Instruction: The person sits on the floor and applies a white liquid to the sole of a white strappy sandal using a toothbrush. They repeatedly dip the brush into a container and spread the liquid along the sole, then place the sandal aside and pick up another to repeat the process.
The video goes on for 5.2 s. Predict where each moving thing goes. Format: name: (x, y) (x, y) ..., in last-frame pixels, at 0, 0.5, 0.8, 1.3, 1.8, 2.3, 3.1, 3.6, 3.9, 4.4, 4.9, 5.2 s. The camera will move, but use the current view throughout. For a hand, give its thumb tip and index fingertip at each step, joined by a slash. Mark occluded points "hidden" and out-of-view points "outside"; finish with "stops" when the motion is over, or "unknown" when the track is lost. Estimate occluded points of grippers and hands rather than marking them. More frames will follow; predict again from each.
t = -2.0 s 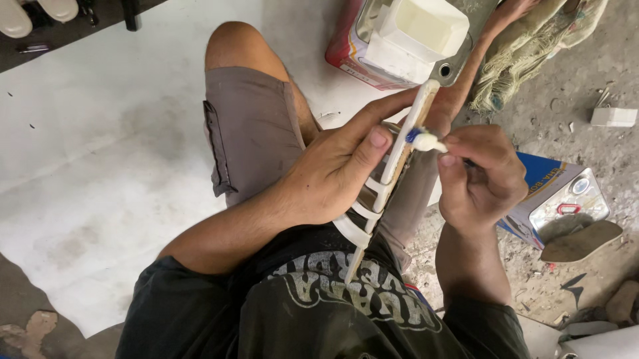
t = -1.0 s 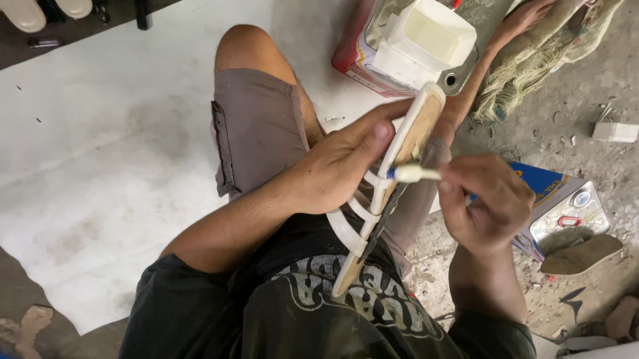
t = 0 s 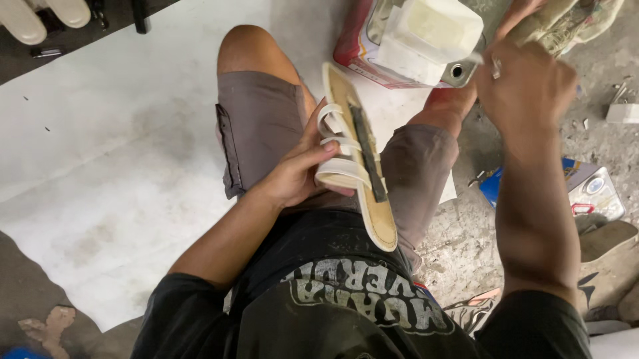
white strappy sandal: (357, 155) (394, 175) (397, 176) (396, 171) (396, 164) (364, 125) (409, 101) (407, 110) (414, 115) (404, 114) (407, 119) (396, 114)
blue and white toothbrush: (488, 64) (439, 161) (444, 158) (442, 167) (437, 191) (421, 215) (454, 159) (436, 169) (454, 159) (435, 174) (437, 180) (431, 186)
left hand: (330, 144)/(331, 102) (371, 170)/(390, 116) (382, 183)/(391, 123) (381, 181)/(390, 117) (375, 180)/(379, 115) (334, 136)/(346, 90) (369, 147)/(395, 128) (374, 158)/(393, 145) (383, 169)/(400, 160) (382, 173)/(394, 161) (382, 184)/(392, 166) (377, 178)/(386, 161)
right hand: (492, 64)/(494, 59) (445, 162)/(449, 153) (447, 157)/(456, 156) (447, 161)/(453, 159) (441, 182)/(446, 177) (419, 219)/(426, 200) (444, 164)/(459, 151) (436, 166)/(446, 161) (455, 161)/(465, 154) (434, 170)/(444, 165) (439, 180)/(445, 171) (439, 185)/(441, 174)

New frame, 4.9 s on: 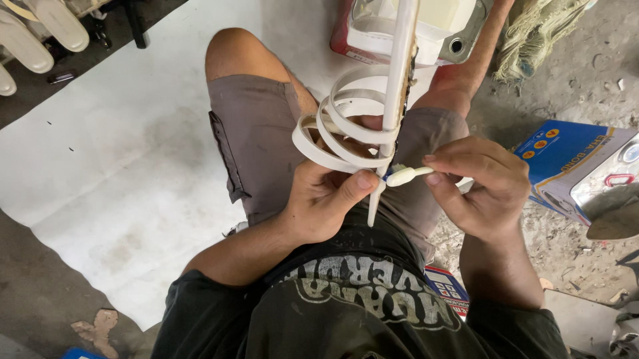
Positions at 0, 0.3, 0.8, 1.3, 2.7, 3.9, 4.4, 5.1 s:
white strappy sandal: (387, 110) (375, 106) (336, 90) (358, 83) (367, 101) (368, 87) (341, 84) (365, 91)
blue and white toothbrush: (429, 170) (425, 177) (422, 158) (419, 141) (424, 161) (459, 24) (479, 43) (402, 162)
left hand: (368, 180)/(377, 161) (361, 174)/(371, 155) (322, 116)/(350, 114) (345, 132)/(359, 129) (364, 157)/(370, 152) (383, 130)/(353, 77) (346, 125)/(327, 86) (369, 144)/(365, 145)
right hand: (432, 169)/(436, 159) (434, 174)/(434, 162) (469, 22)/(472, 13) (423, 142)/(424, 129) (429, 163)/(432, 155) (467, 41)/(470, 24) (497, 49)/(492, 40) (407, 165)/(408, 156)

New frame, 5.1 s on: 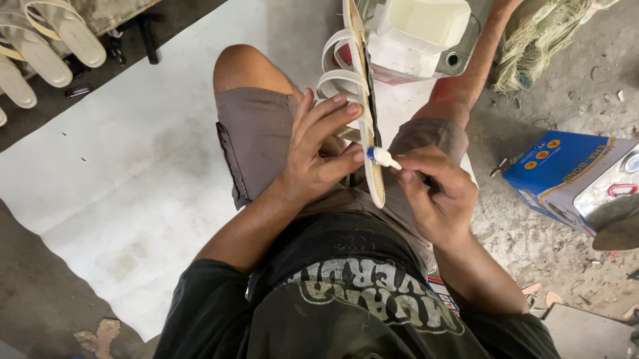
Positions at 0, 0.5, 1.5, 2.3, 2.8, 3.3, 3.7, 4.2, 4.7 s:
white strappy sandal: (362, 100) (367, 110) (391, 163) (385, 163) (391, 169) (378, 161) (369, 167) (348, 141) (371, 149)
blue and white toothbrush: (398, 167) (406, 177) (443, 137) (431, 154) (442, 141) (428, 168) (466, 36) (466, 68) (411, 158)
left hand: (367, 150)/(363, 151) (372, 150)/(356, 117) (382, 168)/(387, 101) (373, 152)/(375, 86) (378, 157)/(382, 95) (368, 157)/(370, 93) (335, 120)/(363, 111) (325, 133)/(326, 89) (362, 161)/(351, 87)
right hand: (404, 170)/(404, 161) (407, 179)/(411, 174) (444, 136)/(452, 131) (438, 148)/(443, 148) (448, 140)/(453, 137) (431, 164)/(435, 160) (472, 46)/(469, 34) (470, 72)/(476, 67) (416, 161)/(416, 152)

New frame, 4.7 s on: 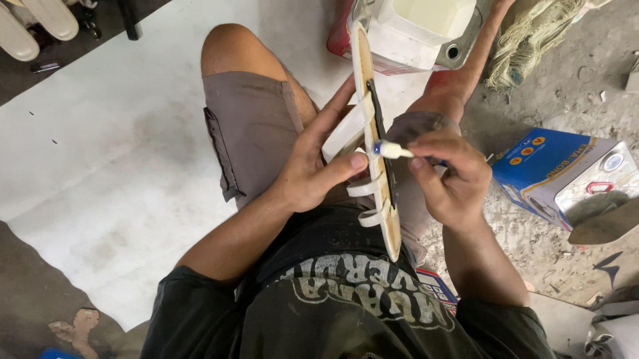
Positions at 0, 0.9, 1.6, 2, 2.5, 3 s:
white strappy sandal: (372, 145) (368, 139) (366, 137) (376, 143) (397, 143) (403, 145)
blue and white toothbrush: (411, 155) (414, 181) (416, 190) (425, 146) (508, 69) (443, 84)
left hand: (364, 158)/(353, 78) (359, 149)/(338, 79) (353, 144)/(336, 79) (359, 153)/(351, 86) (380, 180)/(365, 109) (365, 122)/(375, 109)
right hand: (416, 157)/(417, 149) (416, 177)/(420, 172) (417, 187)/(424, 180) (429, 152)/(427, 146) (485, 129)/(462, 88) (425, 131)/(442, 121)

